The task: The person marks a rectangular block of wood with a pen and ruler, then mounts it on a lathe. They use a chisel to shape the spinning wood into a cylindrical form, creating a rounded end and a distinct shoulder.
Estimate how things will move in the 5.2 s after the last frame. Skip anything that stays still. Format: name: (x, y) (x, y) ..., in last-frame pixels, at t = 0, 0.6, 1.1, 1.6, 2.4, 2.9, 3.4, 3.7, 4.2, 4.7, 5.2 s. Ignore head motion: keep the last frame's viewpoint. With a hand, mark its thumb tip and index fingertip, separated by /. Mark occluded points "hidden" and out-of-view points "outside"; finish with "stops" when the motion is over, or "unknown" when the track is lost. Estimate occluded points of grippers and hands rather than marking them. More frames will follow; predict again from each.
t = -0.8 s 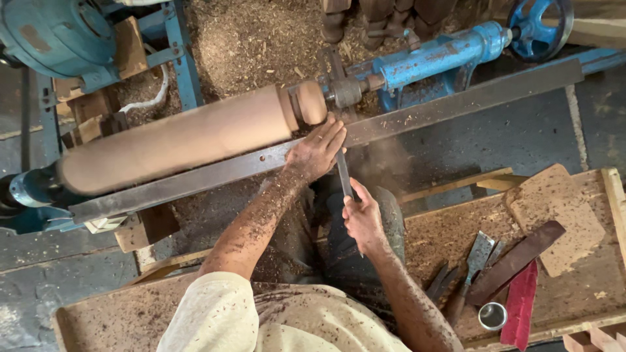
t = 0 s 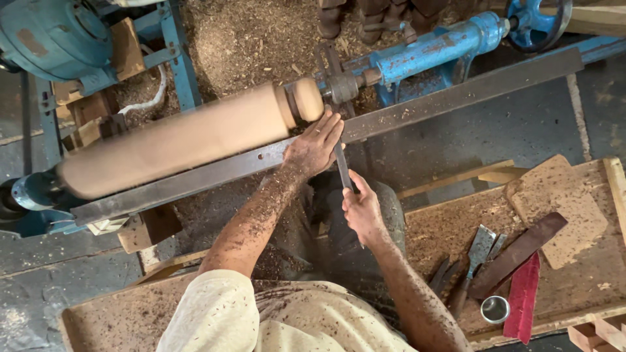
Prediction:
long narrow steel chisel: (344, 176) (342, 177) (366, 168) (369, 164) (330, 180) (330, 181) (337, 177) stops
left hand: (342, 147)/(339, 122) (335, 153)/(346, 132) (338, 124)/(337, 97) (319, 86)/(317, 63) (331, 158)/(343, 141) (335, 154)/(341, 140) (338, 153)/(342, 138) (338, 153)/(342, 136) (339, 150)/(342, 134) (338, 150)/(340, 133) (333, 149)/(338, 133)
right hand: (343, 191)/(346, 173) (349, 198)/(351, 181) (372, 199)/(373, 179) (367, 200)/(368, 180) (347, 207)/(350, 188) (357, 204)/(358, 183) (365, 198)/(366, 177) (367, 196)/(366, 175) stops

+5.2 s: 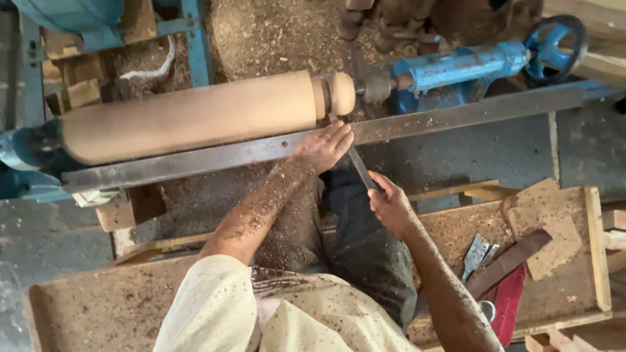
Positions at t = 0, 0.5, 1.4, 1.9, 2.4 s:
long narrow steel chisel: (364, 174) (451, 249) (422, 272) (415, 264) (415, 264)
wide chisel with wooden handle: (467, 273) (467, 273) (467, 273) (467, 273) (441, 267)
left hand: (342, 148)/(350, 133) (356, 221)/(357, 199) (373, 245)/(373, 220) stops
right hand: (370, 195)/(368, 176) (419, 270)/(432, 256) (389, 284)/(398, 276) (390, 285)/(406, 281) (424, 282)/(434, 282)

